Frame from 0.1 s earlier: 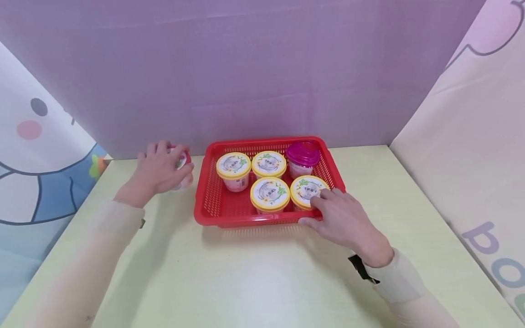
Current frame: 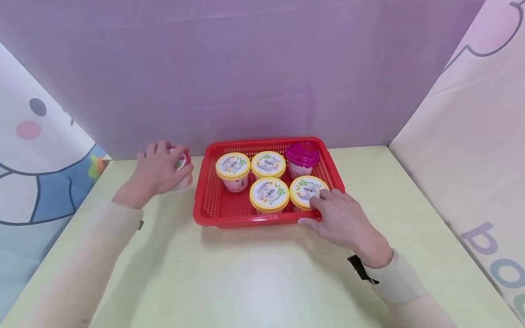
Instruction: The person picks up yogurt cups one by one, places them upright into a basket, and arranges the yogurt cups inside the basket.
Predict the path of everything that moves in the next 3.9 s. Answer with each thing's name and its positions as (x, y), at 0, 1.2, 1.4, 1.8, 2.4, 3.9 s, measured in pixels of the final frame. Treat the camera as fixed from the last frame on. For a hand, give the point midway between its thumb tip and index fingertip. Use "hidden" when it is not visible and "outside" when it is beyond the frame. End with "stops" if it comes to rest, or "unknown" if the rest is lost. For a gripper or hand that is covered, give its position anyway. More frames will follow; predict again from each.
yogurt cup with red-rimmed lid: (180, 169) (200, 163) (205, 164) (216, 173) (229, 183) hidden
left hand: (186, 160) (210, 156) (216, 157) (226, 165) (240, 179) unknown

